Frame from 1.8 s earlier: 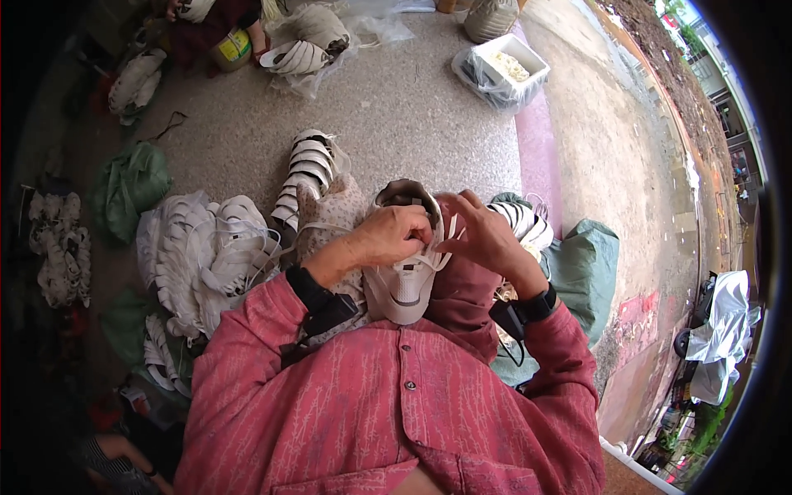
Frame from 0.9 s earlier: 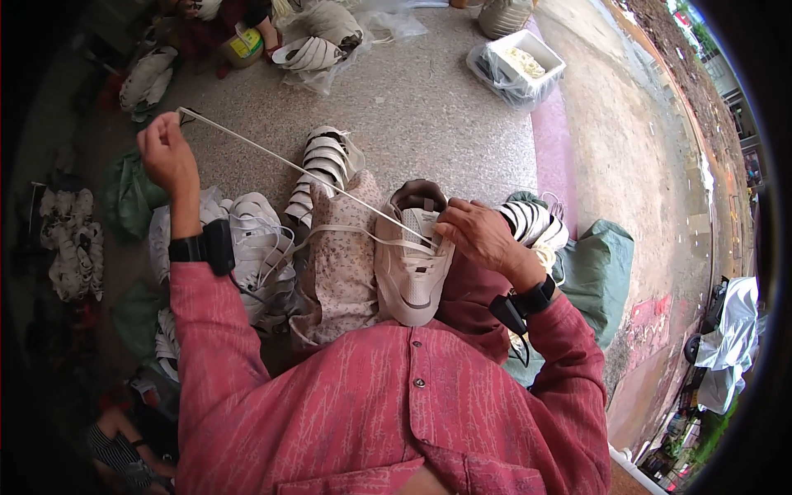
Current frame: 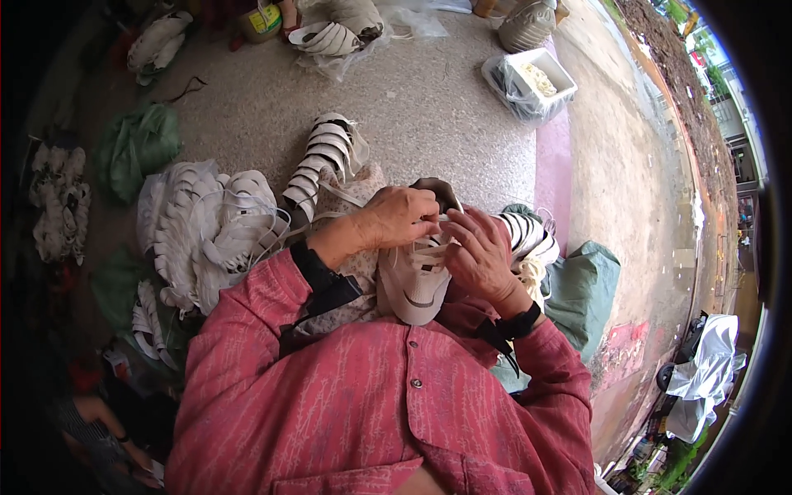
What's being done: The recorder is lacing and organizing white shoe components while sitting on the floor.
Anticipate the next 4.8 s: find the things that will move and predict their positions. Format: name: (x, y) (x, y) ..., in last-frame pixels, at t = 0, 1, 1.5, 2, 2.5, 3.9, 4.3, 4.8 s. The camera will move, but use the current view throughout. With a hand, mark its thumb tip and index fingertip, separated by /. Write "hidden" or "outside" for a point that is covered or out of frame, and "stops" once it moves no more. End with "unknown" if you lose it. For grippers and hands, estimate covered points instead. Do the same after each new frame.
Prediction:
flat white shoelace: (421, 244) (378, 223) (333, 225) (391, 243) (358, 248) (392, 263) (400, 260) (395, 256)
left hand: (435, 232)/(431, 218) (303, 181)/(322, 181) (179, 190)/(200, 178) (172, 204)/(186, 186) (200, 188)/(208, 161) (395, 265)/(383, 269) (401, 260)/(390, 260) (395, 239)/(382, 253)
right hand: (452, 257)/(449, 239) (436, 246)/(450, 235) (431, 247)/(427, 233) (597, 282)/(588, 299) (455, 251)/(454, 243) (413, 252)/(419, 240) stops

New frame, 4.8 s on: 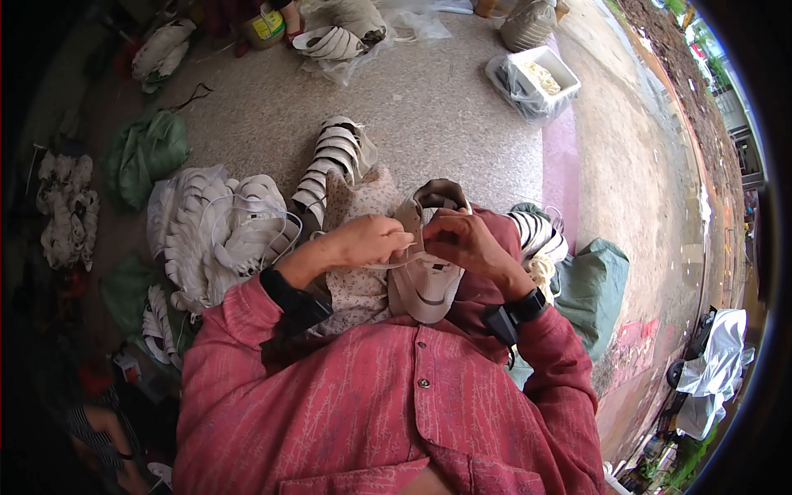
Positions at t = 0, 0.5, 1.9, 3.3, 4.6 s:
flat white shoelace: (406, 256) (410, 257) (458, 251) (463, 248) (454, 249)
left hand: (405, 240)/(393, 254) (410, 226)/(413, 210) (442, 217)/(441, 207) (442, 243)/(428, 238) (439, 235)/(447, 224)
right hand: (429, 249)/(427, 242) (429, 247)/(427, 241) (564, 175)/(555, 162) (453, 210)/(446, 211) (441, 223)/(442, 222)

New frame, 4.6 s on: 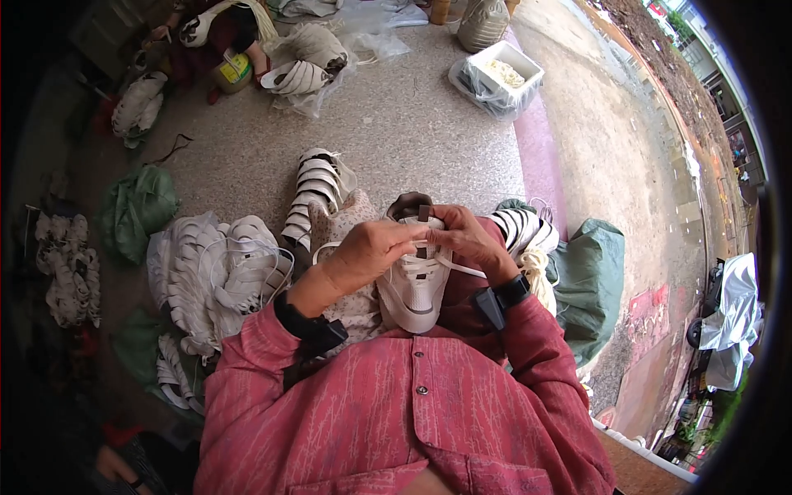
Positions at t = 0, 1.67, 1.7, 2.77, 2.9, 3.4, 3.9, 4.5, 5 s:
flat white shoelace: (433, 257) (432, 258) (432, 258) (460, 241) (466, 239) (445, 249) (471, 253) (450, 248) (443, 252)
left hand: (416, 247)/(422, 235) (411, 251)/(421, 213) (412, 252)/(424, 215) (425, 230)/(426, 225) (425, 230)/(425, 224) (415, 254)/(424, 225) (421, 252)/(427, 224) stops
right hand: (419, 235)/(420, 234) (445, 240)/(446, 230) (444, 250)/(444, 241) (598, 207)/(596, 201) (625, 205)/(625, 203) (451, 284)/(456, 277) (631, 281)/(630, 281) (480, 260)/(477, 248) (445, 256)/(447, 250)

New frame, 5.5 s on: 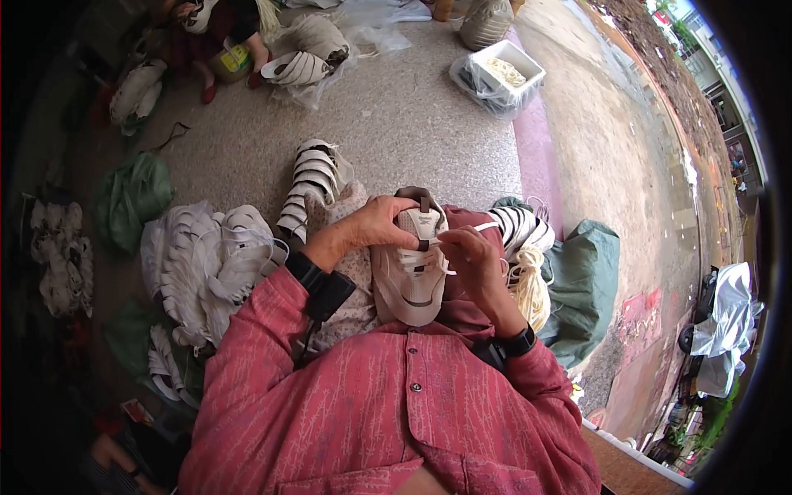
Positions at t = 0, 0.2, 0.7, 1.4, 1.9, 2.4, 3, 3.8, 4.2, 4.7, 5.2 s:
flat white shoelace: (437, 243) (427, 248) (422, 249) (395, 235) (406, 245) (418, 247) (418, 249) (398, 247) (407, 245) (410, 241) (406, 237)
left hand: (417, 247)/(426, 220) (415, 247)/(427, 217) (403, 249)/(410, 229) (248, 194)/(245, 197) (283, 244)/(278, 232) (409, 249)/(413, 242) (408, 242)/(405, 237) (394, 238)/(389, 248) (398, 245)/(396, 230) (404, 240)/(401, 246) (403, 231)/(398, 230)
right hand: (441, 249)/(442, 240) (434, 248)/(435, 241) (433, 250)/(432, 241) (470, 252)/(463, 234) (455, 242)/(449, 245) (440, 259)/(435, 250) (434, 244)/(429, 239) (424, 242)/(423, 235) (431, 244)/(429, 228) (420, 254)/(417, 232) (416, 240)/(419, 228)

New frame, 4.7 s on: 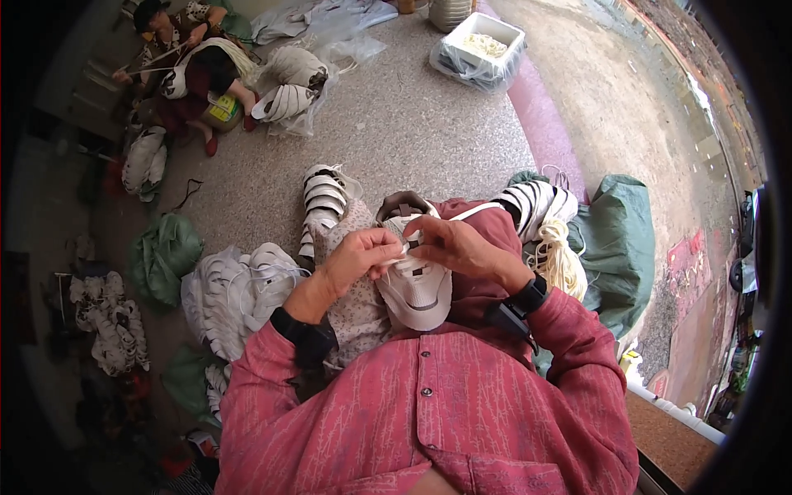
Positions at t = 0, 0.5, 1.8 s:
left hand: (399, 249)/(398, 256) (397, 241)/(394, 240) (216, 258)/(223, 244)
right hand: (419, 259)/(411, 238) (414, 246)/(414, 233) (486, 227)/(490, 227)

